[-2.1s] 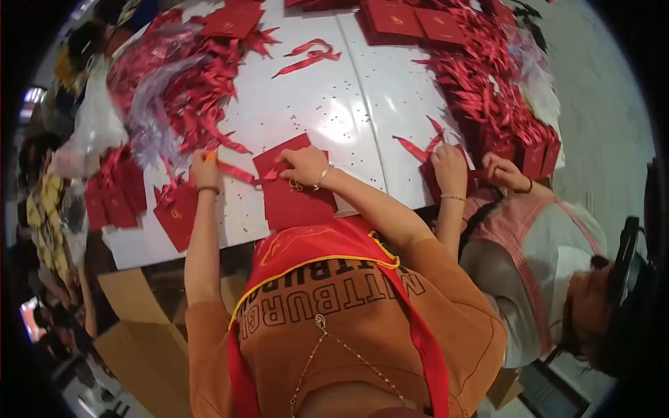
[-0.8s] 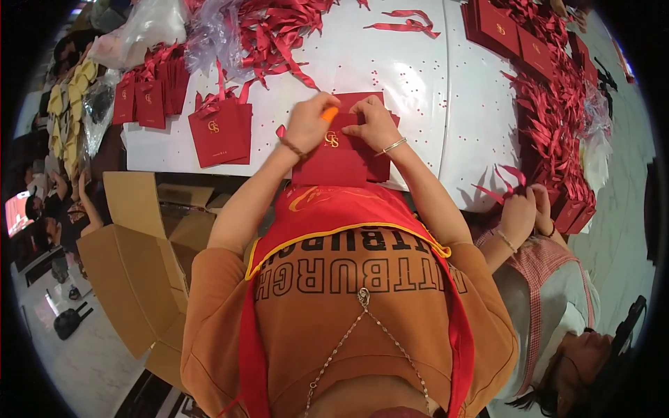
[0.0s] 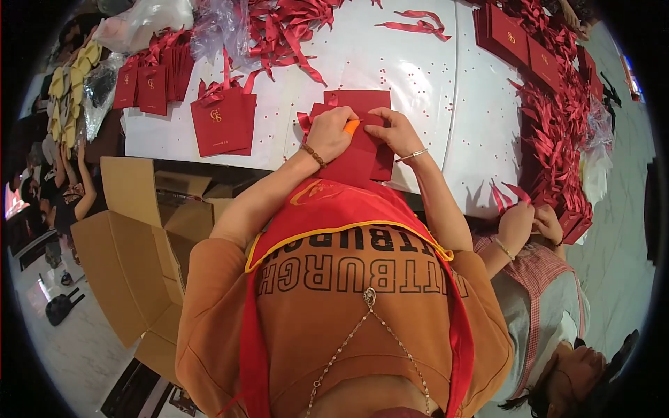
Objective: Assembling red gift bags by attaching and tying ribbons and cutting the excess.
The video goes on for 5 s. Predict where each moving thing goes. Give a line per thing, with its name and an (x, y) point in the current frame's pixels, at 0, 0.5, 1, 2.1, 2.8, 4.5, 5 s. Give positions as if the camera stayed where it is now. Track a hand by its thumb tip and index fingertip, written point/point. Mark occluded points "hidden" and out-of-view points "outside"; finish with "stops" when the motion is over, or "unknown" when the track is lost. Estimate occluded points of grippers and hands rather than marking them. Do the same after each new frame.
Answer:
red gift bag with gold logo: (343, 152) (338, 151) (336, 146) (323, 147) (321, 146) (354, 148) (357, 149)
red satin ribbon: (305, 121) (309, 117) (347, 132) (313, 127) (331, 85) hidden hidden
left hand: (354, 121)/(353, 118) (356, 124)/(355, 121) (344, 105)/(343, 101) (340, 81)/(337, 85) (336, 47)/(329, 61) (338, 120)/(336, 119) (343, 117)/(344, 113)
right hand: (367, 129)/(368, 118) (367, 130)/(369, 117) (363, 124)/(365, 113) (352, 131)/(354, 113) (351, 135)/(351, 118) (356, 123)/(361, 104) (356, 123)/(356, 105)

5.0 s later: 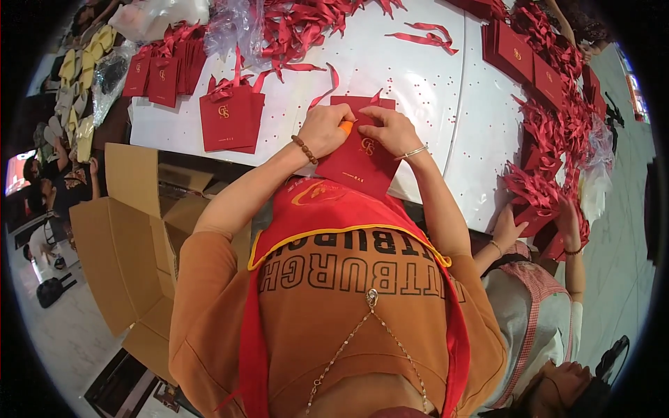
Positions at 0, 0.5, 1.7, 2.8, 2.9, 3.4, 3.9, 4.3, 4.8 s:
red gift bag with gold logo: (360, 155) (360, 155) (352, 157) (355, 153) (355, 154) (358, 154) (353, 163) (352, 162) (345, 153)
red satin ribbon: (331, 84) (333, 84) (328, 127) (331, 123) (336, 124) (370, 109) (315, 134) (311, 133) (353, 134)
left hand: (348, 122)/(350, 118) (350, 122)/(352, 118) (342, 116)/(336, 118) (335, 79)/(337, 74) (347, 99)/(357, 93) (357, 113)/(366, 109) (370, 136)/(364, 134) (374, 134)/(363, 132) (367, 114)/(359, 113)
right hand: (361, 129)/(362, 112) (365, 127)/(362, 114) (353, 132)/(355, 123) (356, 130)/(358, 118) (355, 130)/(357, 117) (385, 142)/(395, 131) (384, 140)/(385, 129) (383, 140)/(383, 126) (372, 138)/(375, 121)

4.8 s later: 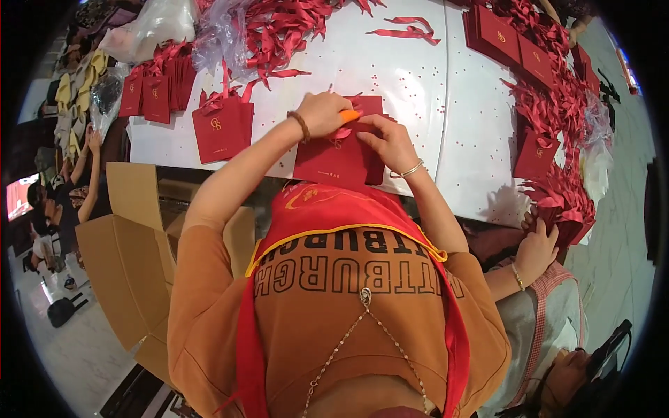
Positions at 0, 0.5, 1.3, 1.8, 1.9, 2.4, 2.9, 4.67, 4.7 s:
red gift bag with gold logo: (334, 154) (327, 151) (324, 152) (323, 155) (320, 154) (318, 154) (321, 149) (214, 127) (214, 127)
red gift bag with gold logo: (368, 107) (368, 107) (368, 107) (368, 107) (368, 107) (368, 107) (368, 107) (338, 151) (339, 151)
red satin ribbon: (341, 134) (320, 143) (312, 149) (314, 153) (312, 152) (327, 114) (326, 105) hidden hidden
left hand: (353, 113)/(345, 113) (347, 119)/(346, 122) (331, 85)/(329, 96) (344, 105)/(343, 103) (347, 106)/(345, 104) (328, 72)/(330, 69) (316, 113)/(311, 102) (328, 127)/(329, 124) (329, 127)/(330, 124)
right hand: (360, 136)/(362, 119) (356, 132)/(360, 119) (355, 136)/(355, 127) (354, 136)/(354, 127) (352, 135)/(352, 125) (348, 142)/(349, 125) (345, 123)/(352, 112) (344, 132)/(352, 114) (345, 131)/(352, 114)

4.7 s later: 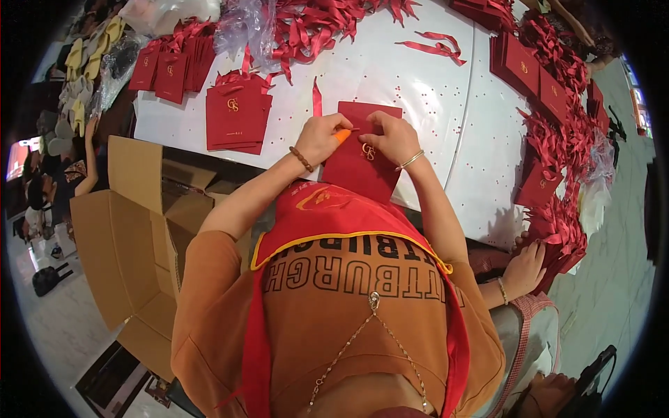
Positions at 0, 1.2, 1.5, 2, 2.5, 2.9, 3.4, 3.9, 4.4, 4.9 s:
red satin ribbon: (317, 102) (318, 100) (317, 99) (330, 146) (329, 132) (325, 133) (334, 132) (359, 124) (361, 132) (347, 127)
left hand: (347, 132)/(348, 128) (354, 127)/(356, 124) (353, 125)/(356, 120) (347, 116)/(340, 115) (360, 92)/(354, 100) (311, 86)/(302, 85) (337, 95)/(329, 91) (364, 106)/(364, 106) (364, 125)/(371, 123) (375, 124)/(378, 119)
right hand: (363, 137)/(372, 121) (368, 136)/(367, 120) (367, 136)/(365, 119) (359, 139)/(361, 126) (360, 136)/(362, 124) (364, 134)/(369, 121) (364, 134)/(371, 122) (361, 137)/(367, 122) (386, 149)/(395, 137) (387, 144)/(390, 137)

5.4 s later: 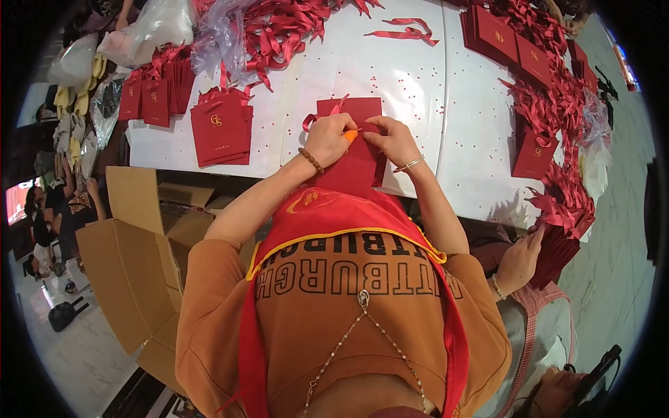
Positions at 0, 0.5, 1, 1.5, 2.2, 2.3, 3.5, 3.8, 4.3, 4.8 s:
red gift bag with gold logo: (345, 159) (340, 160) (325, 155) (322, 149) (320, 134) (318, 132) (344, 146) (345, 149) stops
red satin ribbon: (310, 122) (309, 121) (312, 146) (316, 132) (359, 89) (358, 90) hidden hidden hidden hidden
red satin ribbon: hidden hidden hidden hidden hidden hidden hidden (268, 92) (267, 101) (266, 128)
red satin ribbon: hidden hidden hidden hidden hidden hidden (316, 78) (319, 70) (316, 66) (288, 99)
left hand: (351, 132)/(353, 129) (353, 127)/(354, 116) (338, 121)/(331, 122) (342, 106)/(341, 113) (343, 94)/(355, 85) (348, 117)/(358, 102) (309, 92)/(307, 88) (321, 87)/(314, 84) (331, 86)/(323, 81) (329, 114)/(328, 109)
right hand: (366, 135)/(368, 122) (362, 135)/(364, 121) (350, 136)/(351, 124) (352, 138)/(355, 126) (366, 132)/(366, 124) (365, 127)/(365, 120) (346, 132)/(348, 115) (348, 135)/(351, 113) (345, 127)/(350, 111) (345, 126)/(348, 113)

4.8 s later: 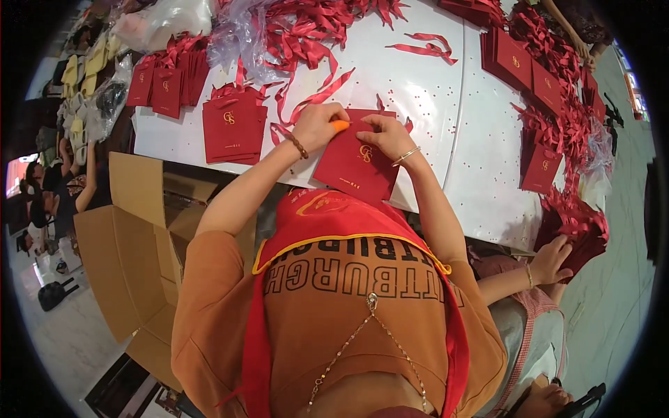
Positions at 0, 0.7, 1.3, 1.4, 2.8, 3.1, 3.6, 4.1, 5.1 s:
red satin ribbon: (279, 131) (282, 137) (305, 145) (304, 144) (319, 140) (320, 139) (356, 119) (318, 142) (319, 146)
left hand: (344, 123)/(344, 118) (350, 133)/(344, 125) (344, 136)/(339, 138) (345, 135)/(341, 136) (319, 133)/(328, 127) (302, 174)/(308, 172) (344, 131)/(342, 128) (372, 148)/(377, 145) (372, 141)/(375, 132)
right hand: (359, 137)/(362, 124) (355, 140)/(357, 127) (349, 149)/(351, 140) (349, 149)/(350, 140) (353, 139)/(362, 128) (354, 138)/(362, 126) (360, 146)/(366, 129) (382, 155)/(391, 142) (381, 153)/(382, 142)

